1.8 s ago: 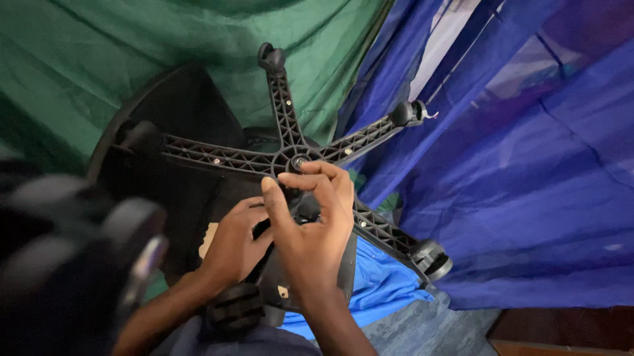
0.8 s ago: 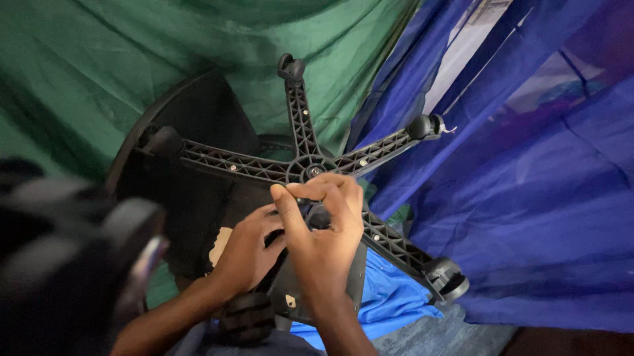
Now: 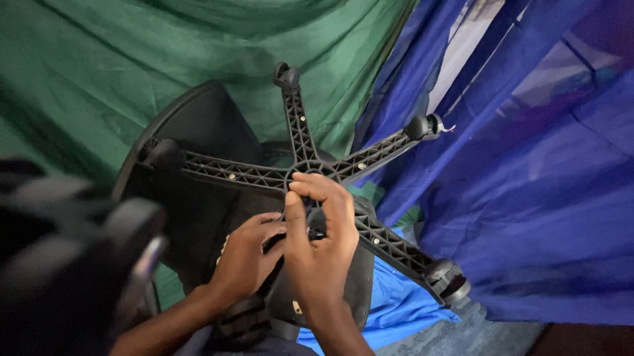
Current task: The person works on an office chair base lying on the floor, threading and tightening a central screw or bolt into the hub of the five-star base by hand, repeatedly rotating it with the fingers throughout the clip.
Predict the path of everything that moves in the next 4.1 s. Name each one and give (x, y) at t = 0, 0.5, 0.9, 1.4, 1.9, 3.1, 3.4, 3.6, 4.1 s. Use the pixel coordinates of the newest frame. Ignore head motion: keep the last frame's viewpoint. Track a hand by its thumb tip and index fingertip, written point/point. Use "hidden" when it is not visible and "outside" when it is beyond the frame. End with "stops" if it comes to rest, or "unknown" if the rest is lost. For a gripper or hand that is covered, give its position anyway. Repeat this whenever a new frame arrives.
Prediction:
right hand: (288, 199)/(297, 189) (295, 198)/(303, 188) (301, 195)/(308, 183) (294, 198)/(300, 189) (295, 198)/(299, 188) (279, 199)/(292, 195) (286, 192)/(294, 184) (278, 192)/(294, 188) (288, 194)/(297, 184)

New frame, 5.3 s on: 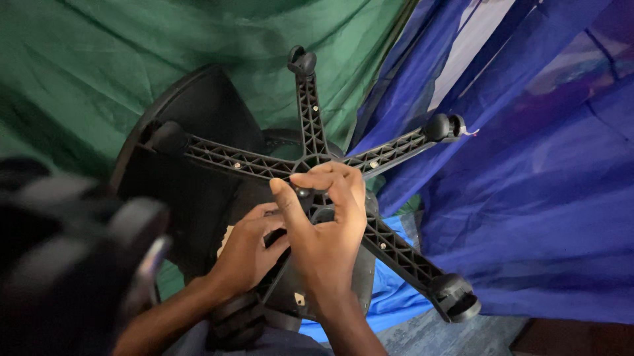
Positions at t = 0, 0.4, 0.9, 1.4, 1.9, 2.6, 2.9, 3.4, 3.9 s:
small black-handled screwdriver: (302, 194) (298, 194) (306, 198) (304, 195) (307, 196) (305, 194) (314, 188) (315, 207) (313, 206)
right hand: (281, 187)/(298, 181) (281, 190)/(298, 182) (295, 191)/(311, 185) (288, 190)/(304, 183) (291, 187)/(305, 180) (307, 187)/(310, 176) (303, 184)/(308, 171) (307, 206)/(293, 198) (300, 192)/(298, 192)

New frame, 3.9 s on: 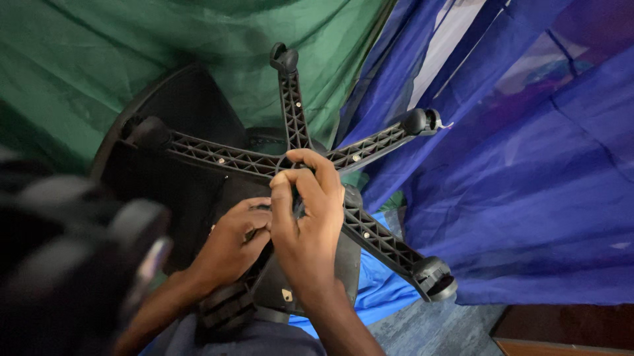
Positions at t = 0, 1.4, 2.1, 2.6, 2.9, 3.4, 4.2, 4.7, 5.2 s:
small black-handled screwdriver: (295, 195) (292, 185) (306, 189) (308, 184) (307, 180) (297, 184) (307, 182) (294, 180) (296, 177)
left hand: (272, 231)/(282, 224) (266, 221)/(262, 224) (261, 217)/(267, 222) (267, 220)/(274, 232) (268, 219)/(269, 227) (266, 212)/(262, 211) (268, 226)/(265, 227) (274, 236)/(279, 245) (274, 239)/(277, 248)
right hand: (281, 181)/(279, 182) (273, 178)/(283, 171) (294, 176)/(293, 173) (293, 173)/(297, 170) (291, 171)/(298, 168) (282, 174)/(288, 165) (292, 177)/(302, 167) (296, 175)/(304, 166) (300, 174)/(302, 165)

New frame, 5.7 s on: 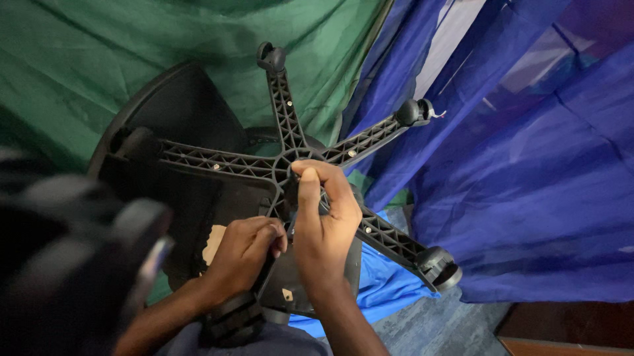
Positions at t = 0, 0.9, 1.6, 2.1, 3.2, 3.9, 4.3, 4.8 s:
small black-handled screwdriver: (295, 187) (294, 182) (296, 186) (311, 181) (294, 189) (308, 187) (299, 180) (294, 177)
left hand: (272, 227)/(278, 248) (282, 247)/(288, 251) (276, 232)/(274, 257) (286, 227)/(277, 254) (278, 240)/(274, 262) (289, 230)/(281, 253) (285, 236)/(280, 259) (277, 240)/(280, 253)
right hand: (310, 174)/(299, 169) (302, 173)/(302, 166) (310, 167)/(305, 168) (295, 171)/(304, 165) (309, 173)/(301, 174) (291, 169)/(306, 167) (302, 172)/(307, 162) (295, 175)/(303, 166)

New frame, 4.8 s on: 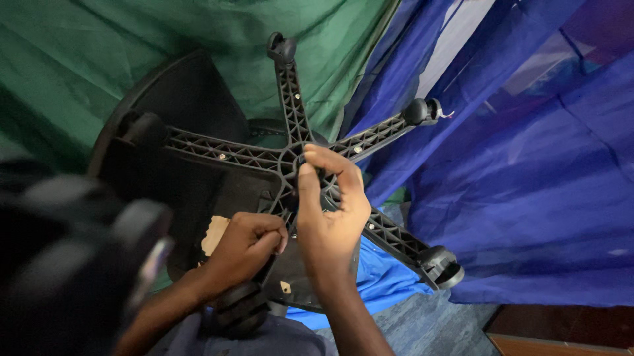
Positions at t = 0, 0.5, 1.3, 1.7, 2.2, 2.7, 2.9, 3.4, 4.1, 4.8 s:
small black-handled screwdriver: (300, 170) (301, 175) (306, 183) (307, 185) (298, 183) (305, 178) (310, 173) (308, 170) (299, 175) (306, 174)
left hand: (278, 234)/(280, 247) (257, 197)/(274, 209) (281, 234)/(279, 222) (280, 230)/(279, 219) (280, 229)/(285, 216) (282, 226)/(284, 217) (285, 225)/(286, 215) (284, 230)/(285, 214) (285, 226)/(287, 212) (287, 221)/(285, 213)
right hand: (301, 168)/(309, 160) (299, 171)/(308, 163) (290, 174)/(301, 168) (290, 178)/(308, 174) (280, 173)/(295, 169) (293, 172)/(306, 167) (299, 170)/(306, 157) (295, 161)/(302, 156) (304, 166)/(305, 155) (291, 168)/(304, 162)

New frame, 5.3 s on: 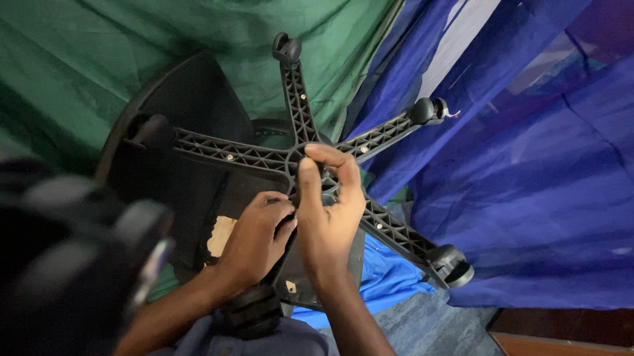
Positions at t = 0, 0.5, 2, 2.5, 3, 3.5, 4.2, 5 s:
small black-handled screwdriver: (318, 168) (306, 172) (311, 172) (321, 167) (322, 171) (322, 168) (321, 164) (326, 164)
right hand: (305, 162)/(310, 155) (315, 157)/(314, 150) (316, 158)/(323, 150) (304, 155)/(317, 155) (307, 159)/(321, 158) (309, 161)/(316, 156) (305, 155)/(321, 154) (310, 157)/(316, 151)

